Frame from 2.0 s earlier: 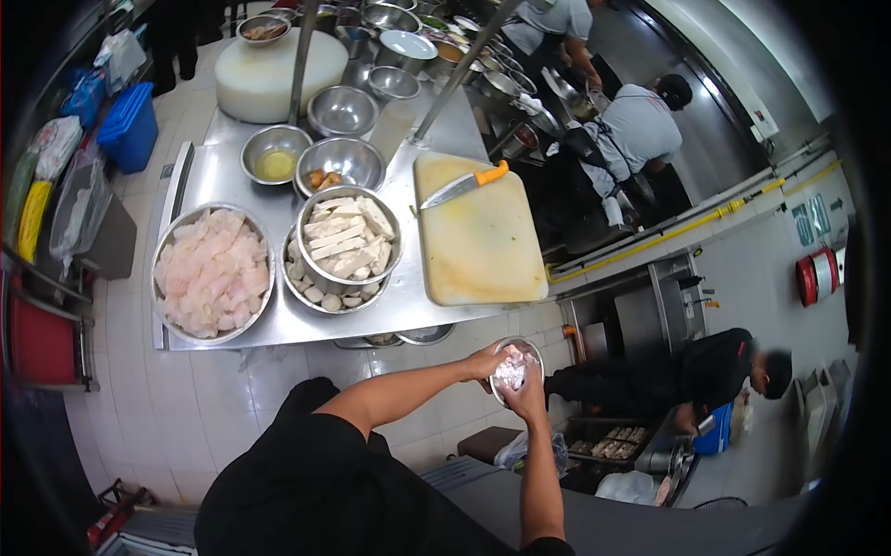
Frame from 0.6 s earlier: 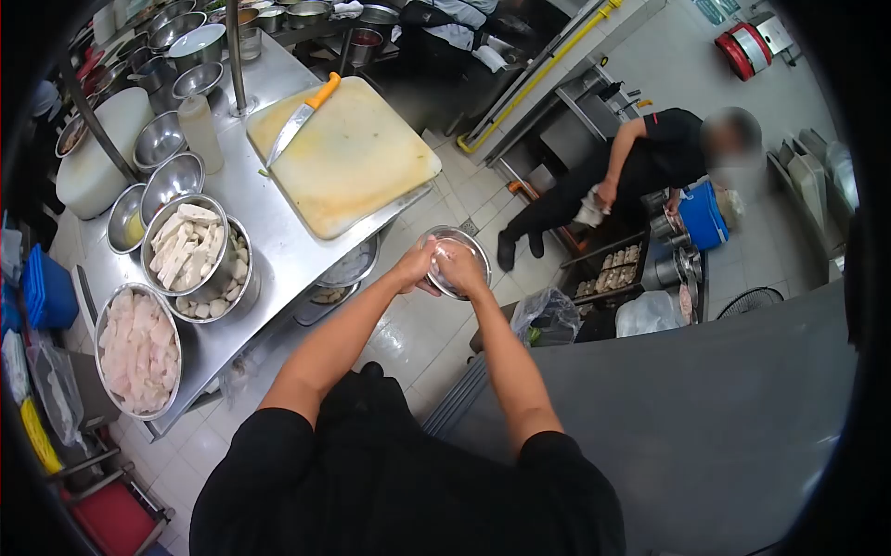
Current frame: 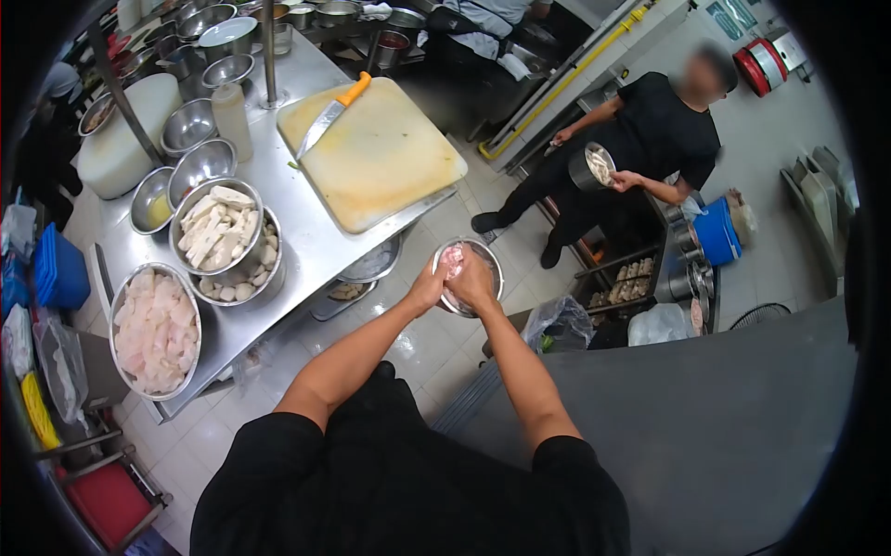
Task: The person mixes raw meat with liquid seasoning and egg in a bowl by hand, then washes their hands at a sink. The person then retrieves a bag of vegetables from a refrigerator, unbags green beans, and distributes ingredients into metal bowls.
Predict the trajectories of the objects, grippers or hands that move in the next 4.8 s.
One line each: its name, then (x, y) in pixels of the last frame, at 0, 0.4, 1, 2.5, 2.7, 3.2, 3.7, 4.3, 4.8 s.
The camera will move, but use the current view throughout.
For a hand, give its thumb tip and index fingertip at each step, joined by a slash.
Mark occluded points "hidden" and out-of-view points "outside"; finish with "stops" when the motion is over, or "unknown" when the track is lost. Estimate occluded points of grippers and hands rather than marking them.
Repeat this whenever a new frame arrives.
small steel bowl of raw meat: (466, 277) (459, 265) (466, 268) (461, 279) (449, 280) (444, 304) (426, 308) (392, 307) (368, 312)
left hand: (446, 255)/(453, 249) (440, 247)/(441, 239) (445, 256)/(450, 251) (446, 259)/(446, 252) (437, 261)/(440, 262) (431, 287)/(432, 284) (412, 300)/(412, 313) (372, 292)/(376, 295) (345, 301)/(347, 303)
right hand: (446, 271)/(459, 255) (446, 283)/(448, 261) (470, 277)/(478, 259) (444, 268)/(449, 259) (437, 289)/(434, 282) (435, 294)/(435, 289) (425, 299)/(422, 294) (379, 254)/(375, 250) (350, 257)/(352, 244)

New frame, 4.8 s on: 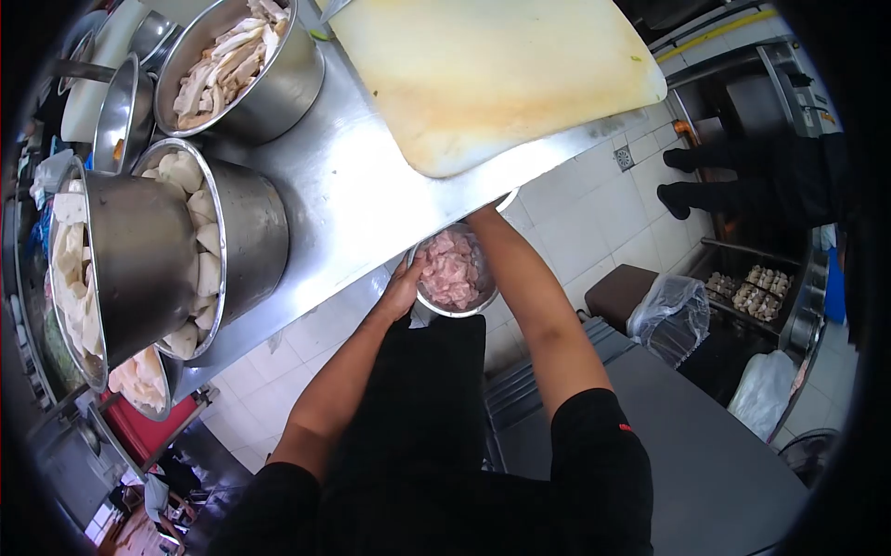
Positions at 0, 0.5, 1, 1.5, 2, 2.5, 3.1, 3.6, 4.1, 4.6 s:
small steel bowl of raw meat: (454, 270) (490, 267) (618, 302) (671, 312) (671, 313) (660, 331) (620, 405) (491, 479) (443, 519) (433, 539)
left hand: (420, 252)/(425, 246) (459, 250)/(460, 244) (610, 270)/(599, 262) (669, 286)/(663, 271) (673, 294)/(654, 269) (675, 300)/(653, 274) (618, 399)/(620, 356) (464, 479)/(480, 432) (419, 520)/(440, 487) (410, 541)/(430, 510)
right hand: (439, 177)/(445, 156) (514, 221)/(512, 208) (603, 323)/(600, 309) (656, 345)/(686, 304) (681, 315)/(701, 299) (653, 325)/(642, 318) (649, 381)/(614, 364) (501, 485)/(520, 483) (426, 510)/(432, 503) (404, 534)/(424, 515)

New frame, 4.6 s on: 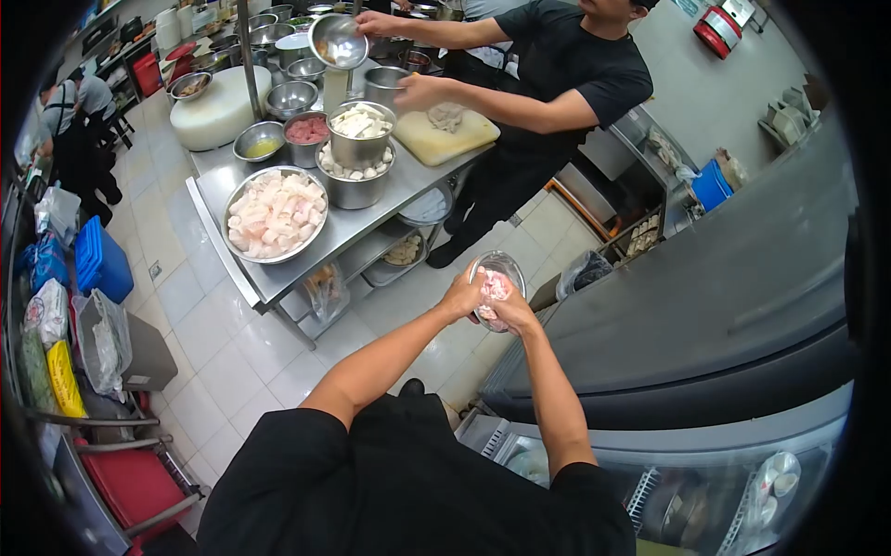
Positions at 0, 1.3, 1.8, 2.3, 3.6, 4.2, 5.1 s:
small steel bowl of raw meat: (496, 291) (495, 284) (486, 275) (483, 280) (471, 276) (484, 276) (489, 284)
left hand: (482, 268)/(480, 253) (477, 263)/(479, 258) (472, 255)/(471, 255) (470, 251)/(472, 263) (451, 263)/(455, 253) (467, 256)/(473, 255) (468, 263)/(475, 268)
right hand: (478, 297)/(481, 278) (484, 304)/(487, 277) (494, 270)/(500, 252) (469, 277)/(467, 273) (475, 269)/(480, 259) (465, 285)/(468, 265) (476, 276)/(483, 253)

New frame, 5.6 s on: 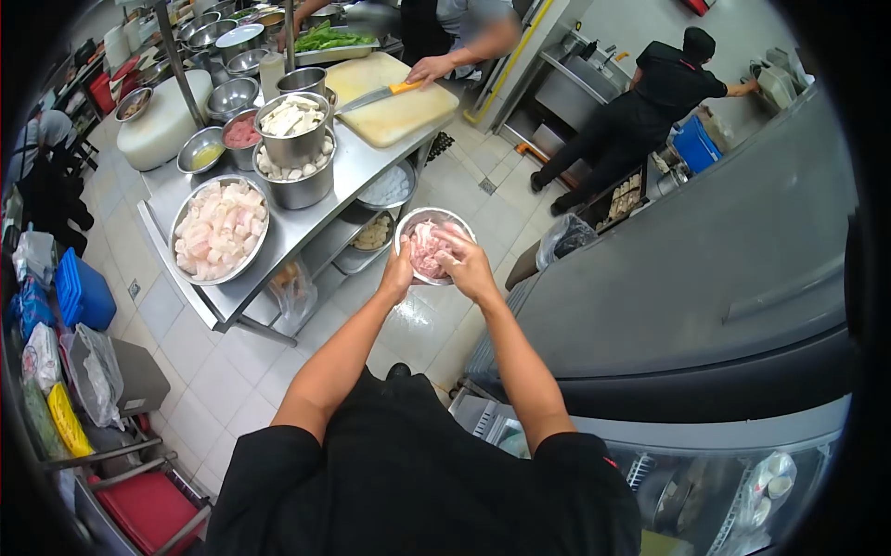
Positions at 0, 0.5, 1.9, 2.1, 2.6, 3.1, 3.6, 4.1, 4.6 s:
small steel bowl of raw meat: (434, 246) (445, 267) (442, 277) (442, 274) (448, 277) (441, 271) (443, 281) (456, 275) (443, 269)
left hand: (406, 236)/(414, 236) (427, 241)/(430, 241) (416, 252)/(424, 257) (421, 251)/(420, 244) (431, 260)/(427, 243) (417, 255)/(422, 251) (418, 262)/(426, 258) (429, 255)/(441, 260) (421, 251)/(421, 246)
right hand: (441, 256)/(437, 233) (431, 276)/(434, 270) (443, 248)/(442, 250) (433, 248)/(438, 252) (432, 268)/(425, 261) (433, 272)/(433, 243) (423, 280)/(428, 258) (449, 300)/(441, 265) (440, 276)/(439, 260)

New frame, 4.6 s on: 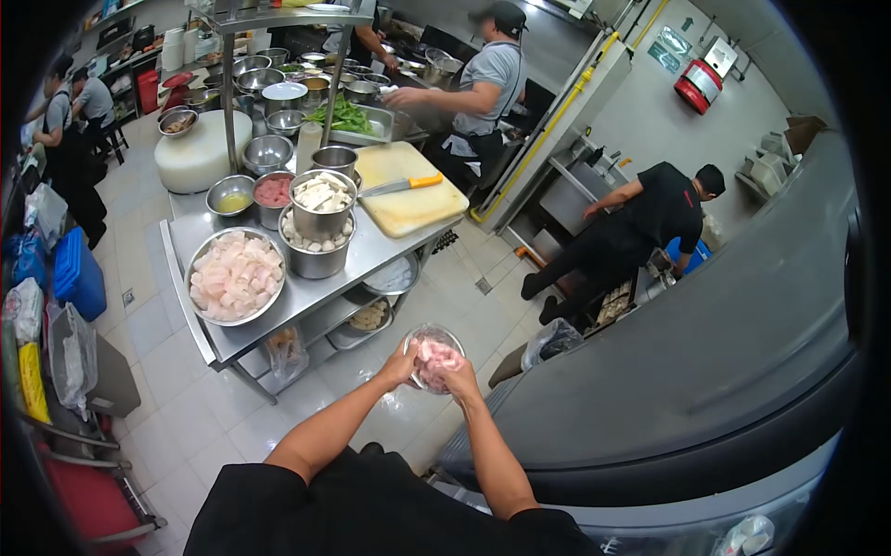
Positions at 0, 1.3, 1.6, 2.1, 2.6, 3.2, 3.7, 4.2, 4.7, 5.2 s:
small steel bowl of raw meat: (434, 359) (439, 339) (441, 354) (440, 351) (451, 359) (449, 354) (438, 360) (435, 360) (449, 347) (502, 279)
left hand: (417, 339)/(417, 335) (415, 333)/(414, 326) (431, 334)/(438, 339) (432, 332)/(436, 334) (438, 344)/(437, 336) (438, 333)/(430, 331) (425, 340)/(430, 333) (419, 343)/(427, 340) (435, 327)/(438, 325) (485, 266)/(484, 275)
right hand: (430, 365)/(431, 350) (438, 355)/(444, 333) (430, 355)/(432, 359) (440, 341)/(427, 337) (451, 350)/(454, 332) (432, 367)/(430, 364) (425, 365)/(430, 352) (423, 346)/(425, 339) (437, 340)/(443, 342) (485, 287)/(484, 280)

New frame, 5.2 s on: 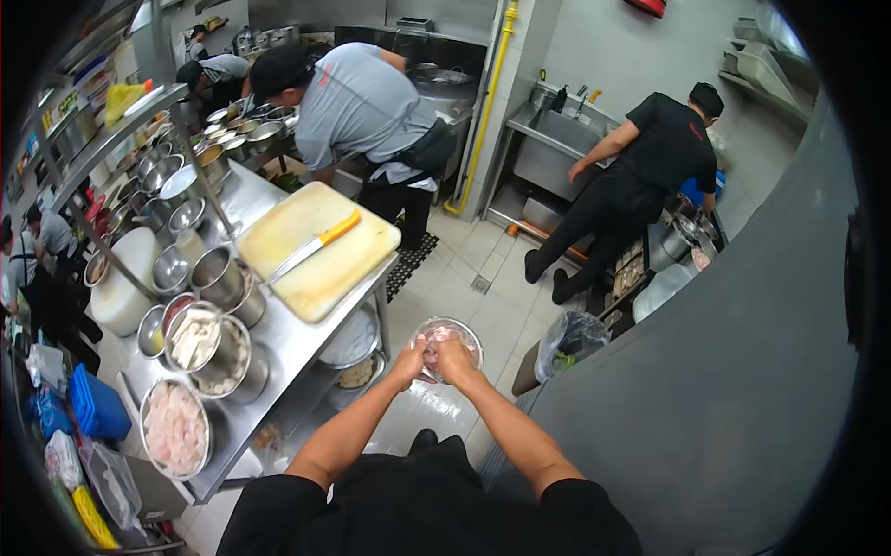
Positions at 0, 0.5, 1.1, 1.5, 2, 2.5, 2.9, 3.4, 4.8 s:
small steel bowl of raw meat: (445, 350) (402, 232) (293, 225) (392, 129) hidden hidden hidden hidden hidden
left hand: (424, 331)/(432, 335) (365, 234)/(377, 237) (261, 241)/(256, 262) (458, 168)/(455, 170) (494, 150)/(485, 150) (530, 118)/(530, 118) (538, 116)/(536, 119) (574, 109)/(573, 117) (589, 115)/(589, 121)
right hand: (435, 353)/(434, 341) (472, 248)/(467, 240) (493, 186)/(487, 194) (519, 127)/(515, 129) (557, 105)/(542, 97) (574, 117)/(563, 114) (580, 119)/(576, 121) (572, 116)/(571, 118) (579, 118)/(577, 117)

